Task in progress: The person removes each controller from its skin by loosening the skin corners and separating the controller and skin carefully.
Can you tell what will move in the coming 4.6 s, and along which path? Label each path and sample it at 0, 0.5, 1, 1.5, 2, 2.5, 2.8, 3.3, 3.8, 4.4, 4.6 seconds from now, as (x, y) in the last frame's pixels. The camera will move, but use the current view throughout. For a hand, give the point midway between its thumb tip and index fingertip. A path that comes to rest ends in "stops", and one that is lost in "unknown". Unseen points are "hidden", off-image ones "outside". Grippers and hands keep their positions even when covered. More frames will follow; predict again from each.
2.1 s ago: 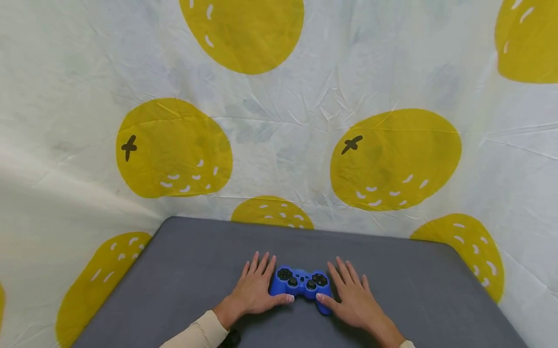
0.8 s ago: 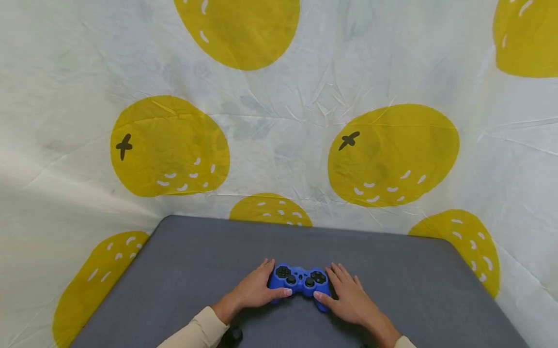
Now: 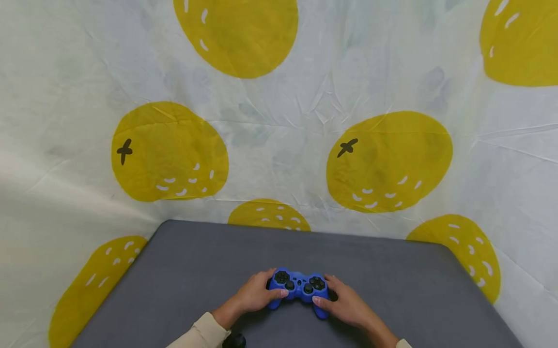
black game controller in blue silicone skin: (299, 284) (299, 283) (302, 279) (303, 276) stops
right hand: (322, 292) (322, 291) (326, 289) (328, 285) (329, 283) (331, 285) (331, 283) stops

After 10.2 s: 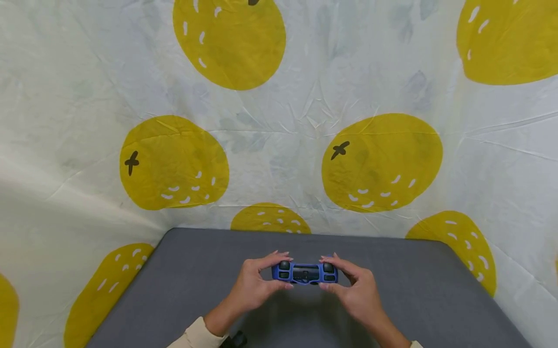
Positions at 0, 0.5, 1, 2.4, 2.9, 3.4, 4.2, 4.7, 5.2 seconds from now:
black game controller in blue silicone skin: (305, 274) (305, 271) (306, 270) (303, 262) stops
right hand: (326, 273) (327, 273) (329, 276) (326, 274) (320, 271) (321, 269) (315, 272) (319, 264) (320, 267)

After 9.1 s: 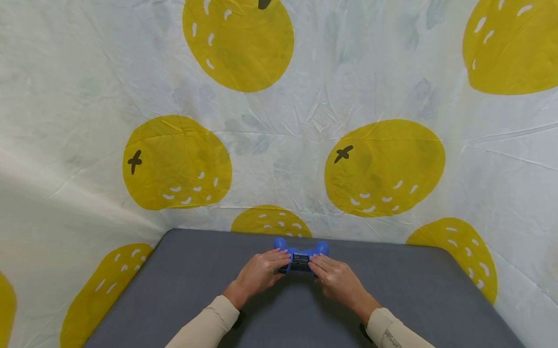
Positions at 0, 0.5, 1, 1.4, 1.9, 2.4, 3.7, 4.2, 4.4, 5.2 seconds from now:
right hand: (318, 273) (317, 274) (317, 274) (317, 277) (316, 278) (315, 277) (315, 265) stops

